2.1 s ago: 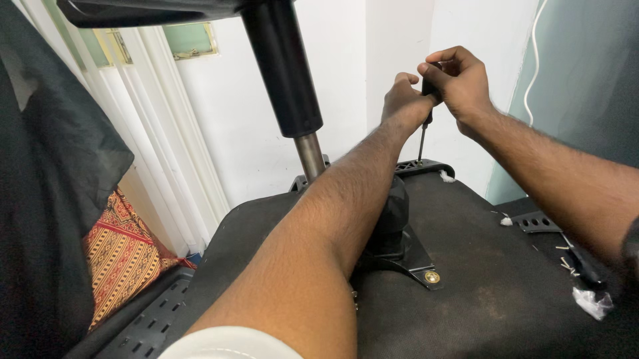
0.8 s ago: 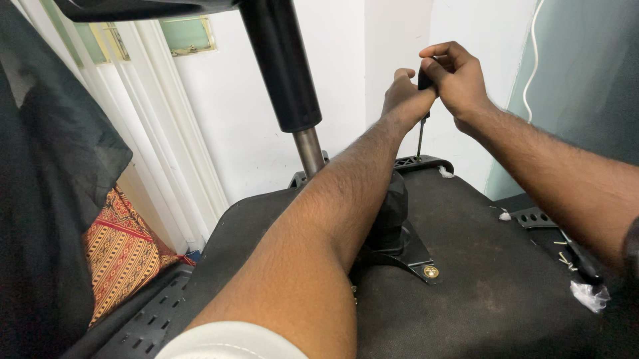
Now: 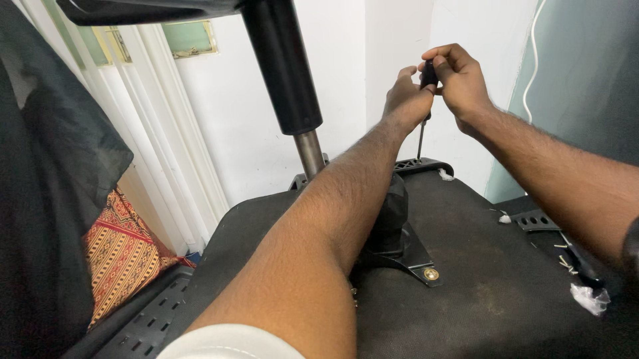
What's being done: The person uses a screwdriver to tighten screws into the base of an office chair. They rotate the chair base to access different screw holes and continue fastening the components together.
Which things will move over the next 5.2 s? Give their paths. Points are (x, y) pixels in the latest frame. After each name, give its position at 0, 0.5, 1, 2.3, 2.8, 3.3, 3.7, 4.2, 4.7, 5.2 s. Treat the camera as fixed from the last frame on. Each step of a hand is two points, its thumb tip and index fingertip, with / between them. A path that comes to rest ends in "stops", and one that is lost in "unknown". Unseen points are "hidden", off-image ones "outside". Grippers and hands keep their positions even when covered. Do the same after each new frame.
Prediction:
left hand: (431, 88)/(412, 69) (432, 85)/(414, 70) (432, 83)/(406, 71) (431, 84)/(415, 68) (432, 83)/(408, 67) (434, 87)/(406, 80) (426, 92)/(408, 80) (426, 89)/(415, 86) (427, 94)/(403, 89) (422, 96)/(405, 83)
right hand: (439, 59)/(426, 59) (432, 60)/(420, 58) (428, 64)/(420, 59) (434, 61)/(425, 54) (432, 61)/(428, 52) (422, 65)/(422, 59) (422, 65)/(420, 59) (427, 68)/(421, 54) (415, 72)/(420, 55) (419, 69)/(422, 52)

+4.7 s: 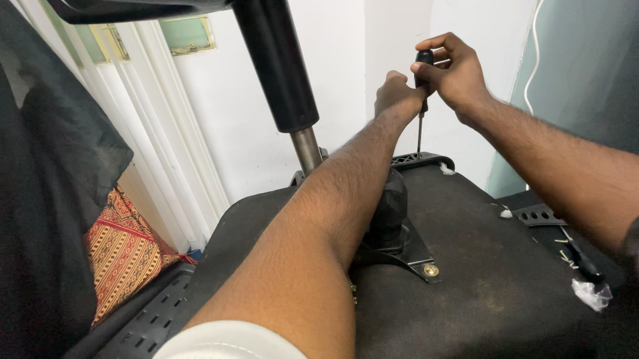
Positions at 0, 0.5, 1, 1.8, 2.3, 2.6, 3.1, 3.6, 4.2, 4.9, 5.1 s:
black-handled screwdriver: (422, 103) (421, 101) (418, 102) (420, 103) (418, 102) (421, 102) (450, 101) (440, 150) (445, 138) (587, 219) (622, 261)
metal armrest screw: hidden hidden hidden hidden hidden hidden (407, 159) (410, 157) (413, 155) (487, 196) (509, 209)
left hand: (429, 88)/(404, 84) (424, 91)/(406, 78) (427, 88)/(408, 78) (424, 89)/(401, 77) (421, 91)/(402, 79) (421, 97)/(400, 85) (404, 159)/(401, 151) (405, 161)/(404, 150) (408, 160)/(406, 147) (559, 199)/(544, 192) (599, 245)/(584, 231)
right hand: (416, 67)/(422, 49) (420, 63)/(423, 46) (421, 60)/(422, 46) (418, 63)/(420, 48) (425, 62)/(418, 47) (416, 75)/(421, 65) (443, 64)/(447, 59) (413, 154)/(428, 154) (425, 145)/(423, 138) (546, 192)/(550, 192) (581, 230)/(586, 229)

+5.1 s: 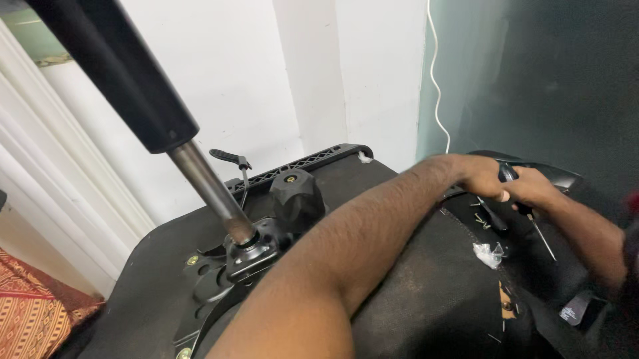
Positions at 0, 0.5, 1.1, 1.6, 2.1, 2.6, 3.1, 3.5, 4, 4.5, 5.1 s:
black-handled screwdriver: (526, 209) (526, 214) (398, 162) (400, 163) (411, 157) (430, 165) (496, 168) (533, 213) (572, 248) (577, 270) (541, 224)
black plastic chair armrest: (297, 165) (297, 165) (345, 153) (256, 184) (345, 166) (376, 154) (423, 103) (489, 152) (561, 182) (567, 190) (513, 161)
metal armrest screw: (431, 180) (483, 201) hidden hidden hidden hidden hidden hidden hidden hidden hidden
left hand: (505, 200)/(494, 189) (496, 191)/(477, 188) (359, 138)/(352, 140) (352, 153)/(345, 153) (367, 159)/(359, 155) (380, 152)/(370, 145) (463, 178)/(453, 162) (485, 194)/(482, 188) (518, 220)/(534, 214) (535, 221)/(539, 202) (458, 191)/(448, 187)
right hand: (493, 188)/(497, 186) (494, 192)/(491, 187) (369, 149)/(364, 145) (355, 158)/(359, 154) (372, 159)/(378, 157) (394, 144)/(399, 151) (487, 118)/(483, 129) (526, 160)/(530, 171) (594, 211)/(587, 208) (571, 229)/(579, 237) (525, 200)/(538, 194)

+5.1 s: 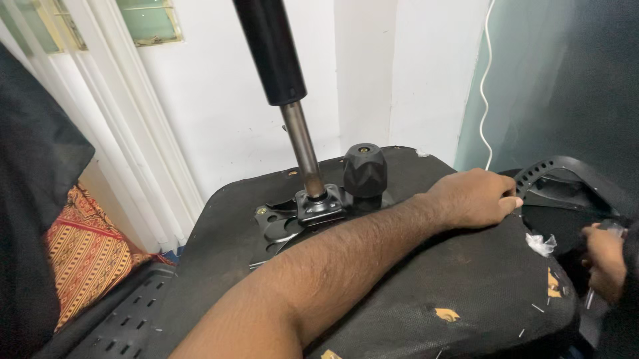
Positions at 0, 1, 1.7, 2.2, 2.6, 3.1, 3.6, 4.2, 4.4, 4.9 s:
black-handled screwdriver: (598, 264) (406, 155) (418, 171) (415, 174) (424, 167) (428, 166) (435, 167) (437, 180) (445, 182) (457, 219)
black office chair seat with wheeled base: (334, 214) (334, 214) (334, 214) (334, 214) (334, 214) (343, 218) (345, 216) (344, 213) (348, 214) (362, 222)
long metal screw: (281, 286) (281, 286) hidden hidden (232, 344) (142, 267) stops
long metal screw: hidden (326, 261) hidden hidden (221, 304) (181, 247) stops
long metal screw: hidden (329, 249) hidden hidden (240, 319) (176, 262) stops
metal screw: hidden (331, 242) hidden hidden (256, 295) (196, 252) stops
left hand: (518, 203)/(508, 200) (301, 137)/(303, 143) (359, 282)/(352, 251) (307, 290)/(296, 283) (258, 288)/(245, 266) (229, 327)/(132, 353) (262, 308)/(282, 334) (191, 234)/(202, 234) (197, 216)/(213, 221) (235, 200)/(252, 208)
right hand: (582, 237)/(597, 234) (367, 127)/(362, 114) (368, 161)/(365, 143) (364, 172)/(361, 149) (382, 173)/(360, 144) (397, 173)/(360, 147) (397, 170)/(369, 145) (392, 157)/(383, 145) (391, 149)/(381, 142) (411, 175)/(411, 150)

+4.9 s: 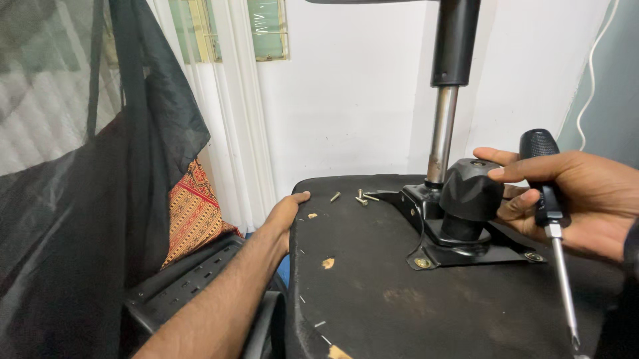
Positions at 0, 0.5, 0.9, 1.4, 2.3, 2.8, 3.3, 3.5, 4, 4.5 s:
black-handled screwdriver: (554, 234) (573, 220) (549, 158) (440, 165) (430, 167) (428, 167) (428, 170) (429, 172) (427, 171) (434, 168)
left hand: (306, 192)/(317, 203) (330, 176)/(310, 165) (385, 200)/(375, 191) (398, 212)/(389, 201) (437, 161)/(426, 169) (439, 164)/(433, 170) (436, 169)/(436, 174) (435, 169)/(436, 173) (432, 166)/(435, 175) (441, 169)/(431, 178)
right hand: (508, 184)/(501, 163) (518, 175)/(504, 159) (528, 86)/(528, 90) (447, 74)/(429, 81) (435, 94)/(415, 89) (440, 97)/(434, 78) (462, 136)/(441, 152) (464, 133)/(470, 157) (458, 131)/(460, 155) (436, 67)/(429, 66)

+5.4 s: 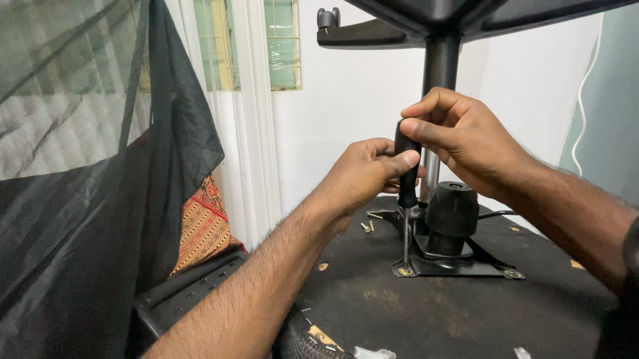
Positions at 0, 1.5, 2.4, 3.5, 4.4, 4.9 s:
left hand: (413, 152)/(416, 165) (440, 152)/(418, 158) (439, 157)/(412, 156) (425, 146)/(423, 155) (433, 151)/(419, 151) (423, 148)/(423, 155)
right hand: (411, 126)/(408, 122) (423, 126)/(418, 119) (424, 126)/(418, 116) (438, 111)/(419, 114) (428, 124)/(420, 112) (440, 117)/(421, 105)

